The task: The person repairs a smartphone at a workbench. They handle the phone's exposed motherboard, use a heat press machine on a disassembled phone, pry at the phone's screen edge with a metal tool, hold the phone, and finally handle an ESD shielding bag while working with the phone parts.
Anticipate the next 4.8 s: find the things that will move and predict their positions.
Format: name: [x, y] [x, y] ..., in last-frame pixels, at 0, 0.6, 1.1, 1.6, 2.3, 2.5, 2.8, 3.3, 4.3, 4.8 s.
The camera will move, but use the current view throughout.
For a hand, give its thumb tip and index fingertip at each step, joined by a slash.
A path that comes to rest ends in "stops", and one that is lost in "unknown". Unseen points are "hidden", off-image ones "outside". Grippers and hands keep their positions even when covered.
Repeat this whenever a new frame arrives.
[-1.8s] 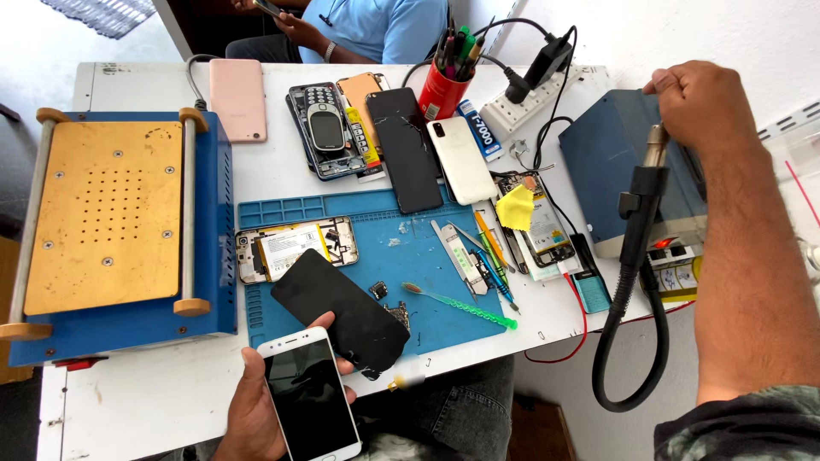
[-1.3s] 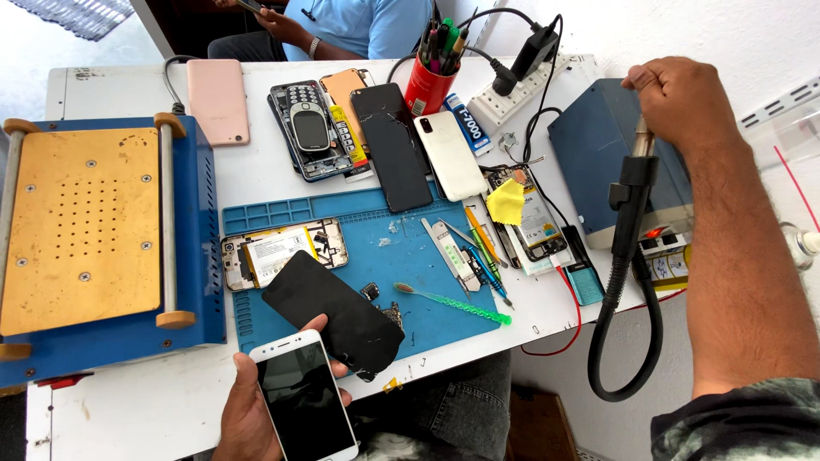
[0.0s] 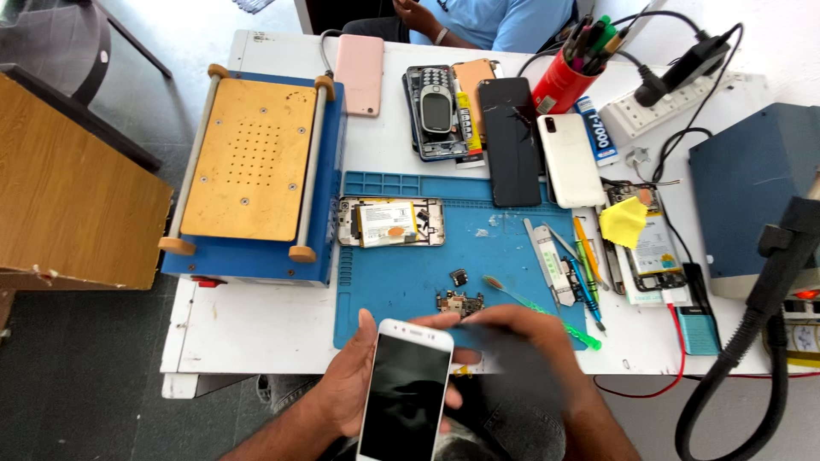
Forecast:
white smartphone screen assembly: [405, 397] [418, 390] [416, 397] [422, 398] [420, 393] [419, 391] [419, 404] [411, 424] [390, 431] [381, 420]
black screen protector backing card with gold lettering: [512, 371] [612, 321] [545, 391] [570, 416] [533, 423] [545, 417] [545, 415] [490, 318] [381, 307] [464, 287]
left hand: [360, 310]/[449, 322] [362, 329]/[462, 318] [359, 359]/[448, 332] [365, 361]/[453, 331] [371, 370]/[453, 333] [374, 370]/[450, 331] [376, 380]/[445, 342] [376, 362]/[407, 362] [397, 435]/[375, 370] [401, 460]/[380, 362]
right hand: [492, 328]/[483, 316] [513, 342]/[501, 327] [468, 352]/[476, 341] [479, 358]/[488, 342] [474, 369]/[483, 349] [465, 364]/[476, 349] [460, 366]/[468, 350] [451, 375]/[454, 361] [394, 384]/[387, 374] [420, 370]/[424, 362]

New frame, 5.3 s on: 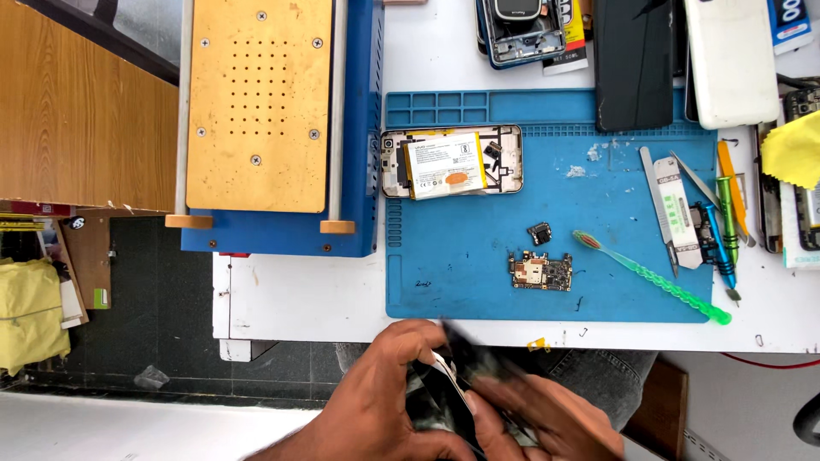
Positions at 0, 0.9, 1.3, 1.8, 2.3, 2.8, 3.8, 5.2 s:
white smartphone screen assembly: [442, 403] [444, 368] [436, 391] [469, 377] [488, 341] [491, 354] [532, 412] outside
black screen protector backing card with gold lettering: [500, 384] [405, 419] [507, 337] [574, 295] [649, 246] [650, 276] [742, 377] outside
left hand: [467, 460]/[437, 341] [441, 408]/[436, 356] [469, 440]/[429, 342] [420, 339]/[450, 307] [399, 294]/[510, 269] [428, 299]/[519, 281] [477, 358]/[574, 361] outside/[595, 437]
right hand: [482, 398]/[490, 367] [469, 423]/[471, 377] [476, 414]/[477, 364] [518, 387]/[517, 367] [550, 316]/[539, 308] [546, 337]/[537, 295] [630, 370]/[611, 356] outside

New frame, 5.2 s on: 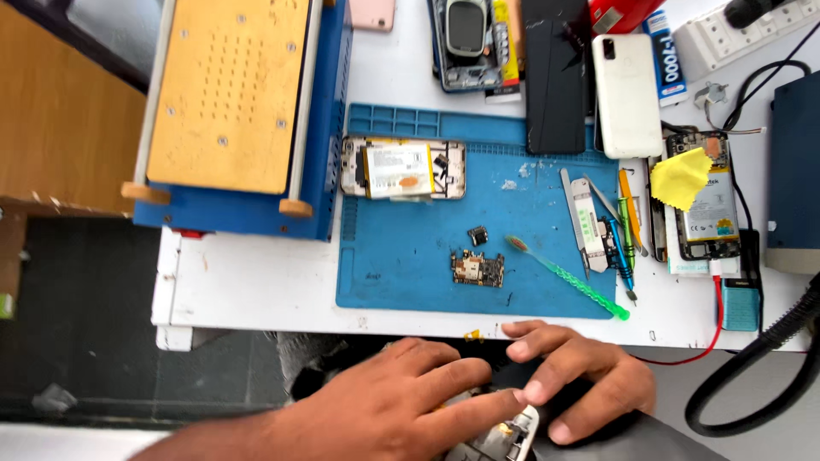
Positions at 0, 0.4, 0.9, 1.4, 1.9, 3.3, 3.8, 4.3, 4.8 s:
white smartphone screen assembly: [471, 425] [444, 403] [446, 392] [438, 388] [441, 386] [436, 382] [439, 381] [443, 389] [433, 369]
black screen protector backing card with gold lettering: [602, 429] [604, 425] [601, 417] [595, 416] [591, 413] [582, 416] [584, 414] [589, 418] [585, 287]
left hand: [455, 447]/[502, 397] [479, 440]/[503, 398] [483, 434]/[505, 391] [489, 457]/[550, 406] [483, 460]/[528, 394] outside/[484, 413] outside/[488, 410] outside/[482, 370] [394, 310]/[486, 310]
right hand: [581, 434]/[566, 430] [569, 431]/[578, 441] [567, 430]/[578, 435] [566, 429]/[570, 430] [569, 431]/[566, 433] [562, 442]/[560, 439] [560, 433]/[555, 435] [568, 440]/[561, 435] [519, 339]/[524, 311]

